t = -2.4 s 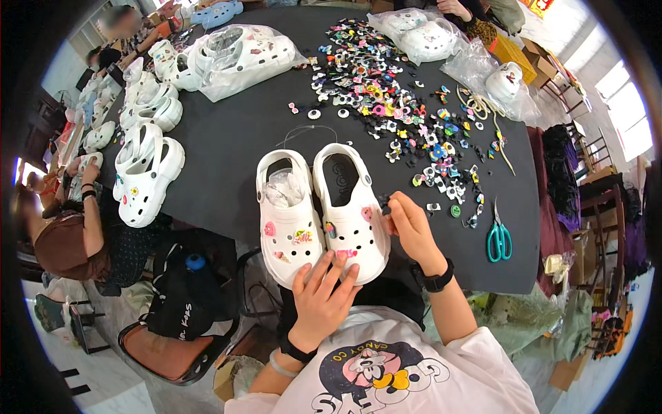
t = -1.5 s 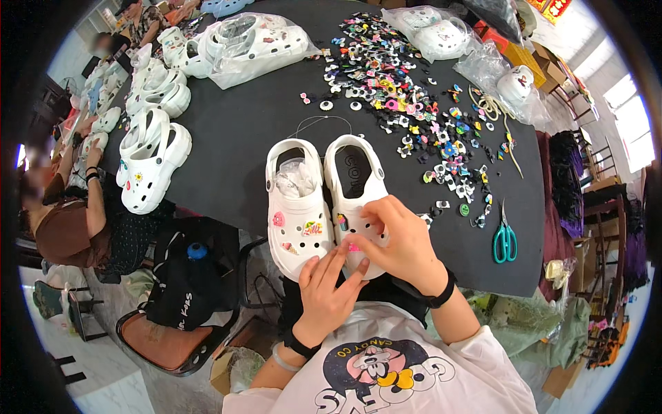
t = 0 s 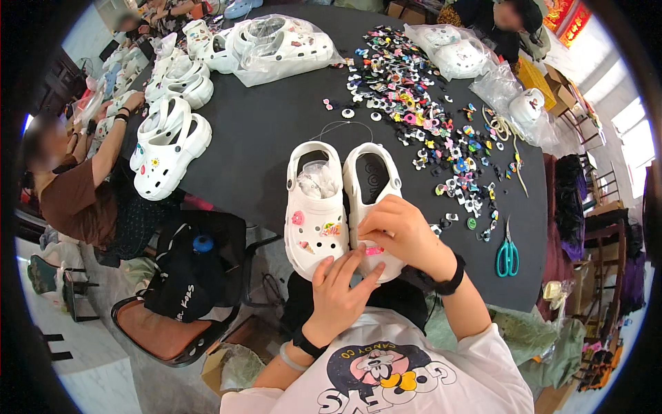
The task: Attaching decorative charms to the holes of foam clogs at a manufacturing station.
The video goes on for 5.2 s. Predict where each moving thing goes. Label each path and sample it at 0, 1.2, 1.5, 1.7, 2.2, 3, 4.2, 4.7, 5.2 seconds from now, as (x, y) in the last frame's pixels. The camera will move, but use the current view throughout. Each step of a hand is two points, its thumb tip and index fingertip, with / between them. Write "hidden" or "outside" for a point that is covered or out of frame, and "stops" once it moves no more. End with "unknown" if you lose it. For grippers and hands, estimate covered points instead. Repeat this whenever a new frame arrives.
colorful fries charm: hidden (390, 225) (411, 230) (398, 232) (381, 227) (381, 232) (378, 230) (377, 225) (374, 224)
right hand: (368, 235)/(367, 230) (389, 232)/(393, 226) (411, 236)/(416, 229) (402, 235)/(402, 223) (383, 228)/(386, 215) (383, 265)/(386, 229) (388, 241)/(387, 231) (382, 240)/(386, 232) (382, 237)/(385, 230)

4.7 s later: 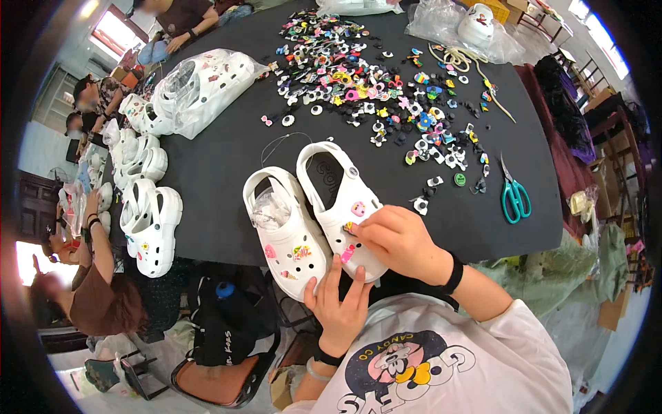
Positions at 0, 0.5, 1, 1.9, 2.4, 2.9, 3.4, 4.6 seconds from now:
left hand: (367, 285)/(359, 269) (368, 285)/(360, 268) (369, 283)/(364, 267) (372, 284)/(366, 269) (367, 283)/(365, 268) (368, 282)/(361, 265) (362, 283)/(355, 267) (354, 282)/(340, 263)
right hand: (362, 241)/(360, 233) (359, 239)/(359, 231) (365, 236)/(369, 227) (360, 240)/(354, 226) (359, 236)/(340, 216) (353, 228)/(339, 212) (352, 233)/(334, 212) (367, 262)/(350, 244)

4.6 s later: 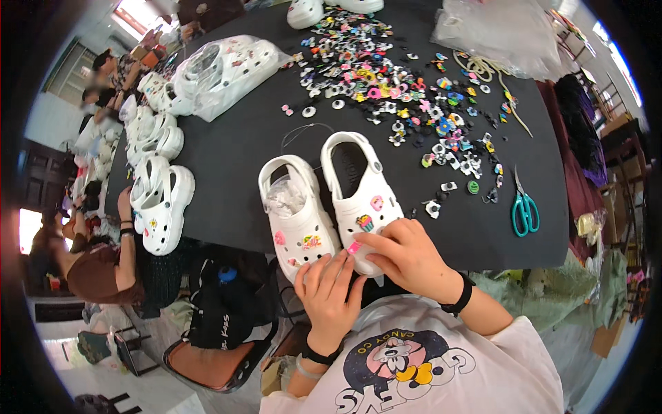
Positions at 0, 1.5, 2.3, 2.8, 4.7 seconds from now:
white clog with ice cream charm: (298, 217) (301, 225) (228, 182) (211, 178) hidden
white clog with pink charms: (360, 199) (367, 203) (267, 190) (252, 180) hidden
left hand: (361, 277)/(350, 257) (352, 280)/(284, 250) (264, 235)/(227, 227) (280, 209)/(247, 181) (254, 245)/(244, 228)
right hand: (376, 258)/(362, 238) (406, 263)/(414, 216) (306, 255)/(301, 211) (314, 253)/(311, 202) (507, 266)/(502, 258)

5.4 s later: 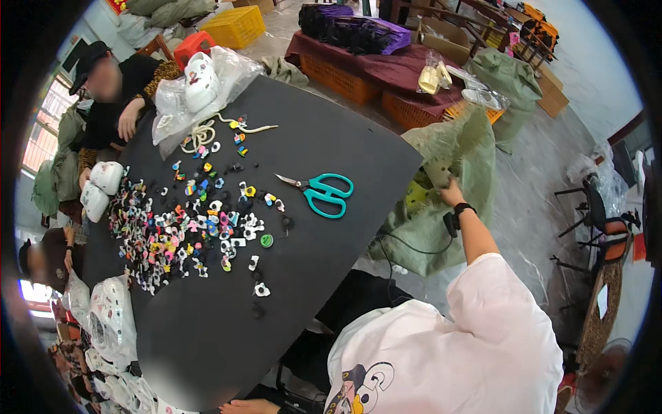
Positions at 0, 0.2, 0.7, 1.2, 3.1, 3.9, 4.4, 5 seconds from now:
white clog with round charm: hidden hidden hidden hidden (214, 352) (222, 359) (259, 359) (285, 361)
white clog with burger charm: hidden hidden hidden hidden (182, 337) (188, 334) (225, 329) (243, 329)
clear plastic shoe bag: hidden hidden hidden hidden (206, 371) (207, 366) (235, 341) (233, 381)
green woven sack: (440, 191) (448, 197) (446, 191) (442, 187) hidden (393, 329) stops
left hand: (233, 393)/(221, 389) (232, 400)/(218, 397) (232, 397)/(221, 395) (239, 389)/(227, 389) (221, 386)/(213, 369) (209, 405)/(195, 410) (190, 368)/(195, 363) (193, 413)/(195, 409)
right hand: (459, 184)/(468, 172) (485, 184)/(486, 185) (491, 193)/(484, 191) (467, 170)/(478, 162) (293, 409)/outside (227, 361)/(206, 356) (296, 358)/(269, 355) (328, 349)/(300, 341)

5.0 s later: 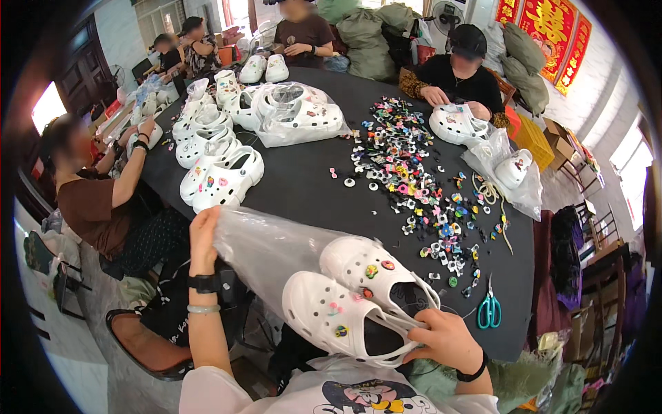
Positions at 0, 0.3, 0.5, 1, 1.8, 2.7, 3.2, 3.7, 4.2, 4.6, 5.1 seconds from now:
white clog with round charm: (341, 319) (354, 295) (339, 260) (316, 212) (316, 212) (316, 212) (314, 208) (316, 203) stops
white clog with burger charm: (378, 279) (394, 269) (386, 245) (367, 226) stops
clear plastic shoe bag: (274, 259) (236, 261) (223, 284) (242, 309) (284, 341) (275, 288) (284, 272) (310, 253) (323, 223) (326, 217) (321, 201)
left hand: (216, 210)/(221, 211) (153, 257)/(161, 257) (141, 300)/(148, 293) (147, 350)/(144, 334) (281, 320)/(274, 298) (274, 296)/(277, 283) (270, 269)/(270, 261) (294, 245)/(295, 239) (296, 226)/(299, 219) (300, 242)/(306, 226) (312, 219)/(310, 212)
right hand: (407, 359)/(414, 338) (404, 356)/(415, 317) (375, 329)/(394, 285) (328, 327)/(315, 293) (299, 349)/(295, 348) (311, 362)/(295, 352) (339, 272)/(323, 250) (331, 254)/(330, 215) (314, 272)/(312, 240) (313, 266)/(313, 234) (317, 271)/(313, 253)

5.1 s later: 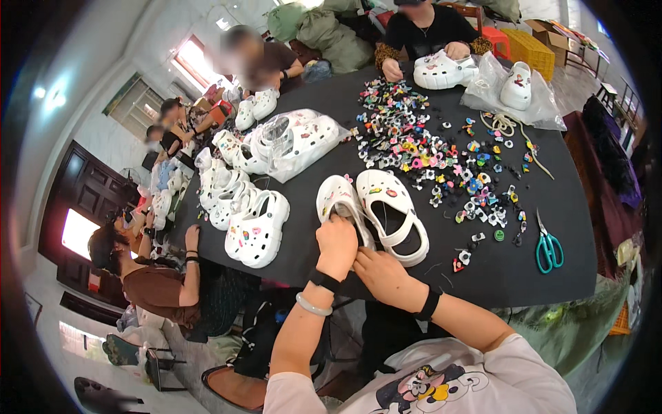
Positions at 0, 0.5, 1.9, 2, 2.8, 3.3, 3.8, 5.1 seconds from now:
white clog with round charm: (341, 212) (350, 228) (350, 236) stops
clear plastic shoe bag: (342, 213) (350, 238) (336, 257) stops
teal scissors: (547, 246) (547, 246) (545, 249) (546, 250) (430, 310) (405, 301) (469, 276) (549, 246)
left hand: (346, 230)/(343, 224) (349, 257)/(347, 243) (382, 233)/(384, 221) (381, 236)/(383, 227) (358, 280)/(357, 274) (363, 288)/(361, 285) (248, 331)/(243, 326) outside
right hand: (366, 276)/(356, 261) (369, 301)/(359, 290) (547, 264)/(557, 237) (549, 265)/(558, 238) (438, 326)/(420, 298) (408, 311)/(392, 299) (470, 284)/(463, 256) (529, 216)/(534, 194)

